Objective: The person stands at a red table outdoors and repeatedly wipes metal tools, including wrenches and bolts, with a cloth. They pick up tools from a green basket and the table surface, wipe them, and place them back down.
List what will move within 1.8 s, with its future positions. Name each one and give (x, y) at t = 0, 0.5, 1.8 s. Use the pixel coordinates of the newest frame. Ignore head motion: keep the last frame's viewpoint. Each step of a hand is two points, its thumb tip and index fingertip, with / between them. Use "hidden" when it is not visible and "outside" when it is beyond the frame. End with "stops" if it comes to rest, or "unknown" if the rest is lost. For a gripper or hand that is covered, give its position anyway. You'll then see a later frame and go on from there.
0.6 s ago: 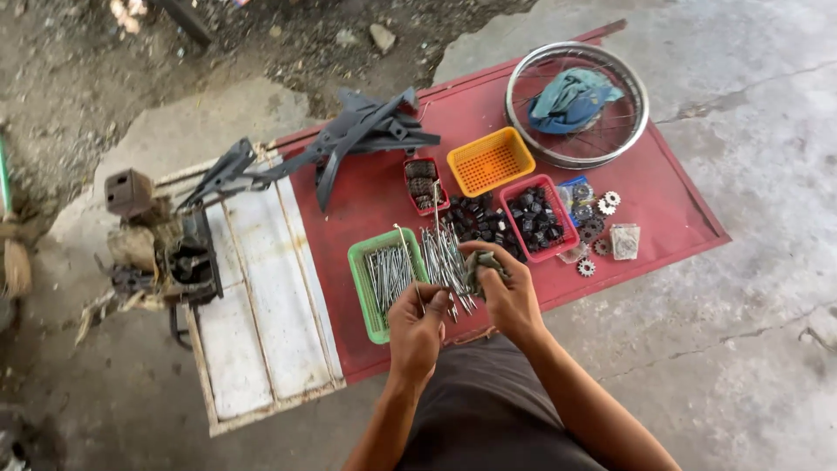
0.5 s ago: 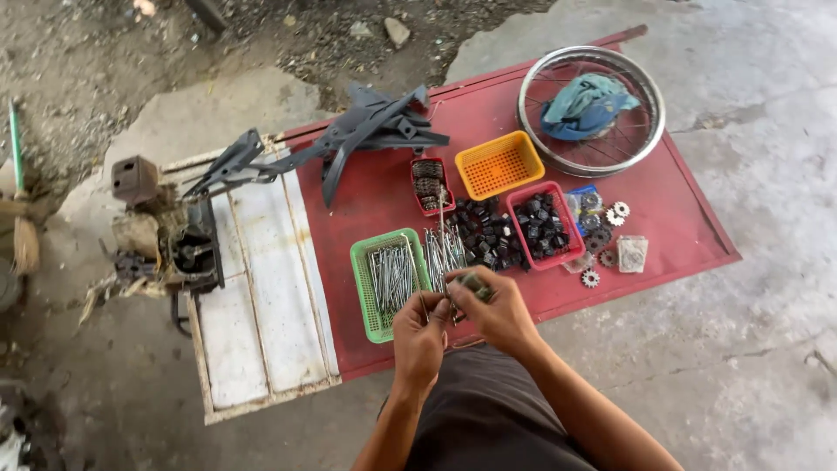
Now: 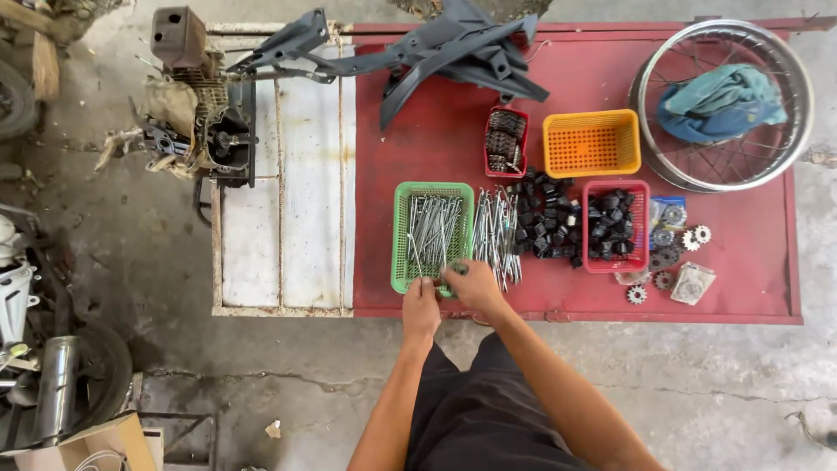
small grey-green cloth: (455, 271) (447, 262) (584, 271)
thin metal spoke: (416, 258) (400, 245) hidden
thin metal spoke: (443, 241) hidden (611, 216)
left hand: (426, 279)/(439, 284) (400, 268)/(413, 272) (581, 291)/(568, 297)
right hand: (444, 272)/(445, 279) (434, 256)/(441, 270) (583, 275)/(568, 262)

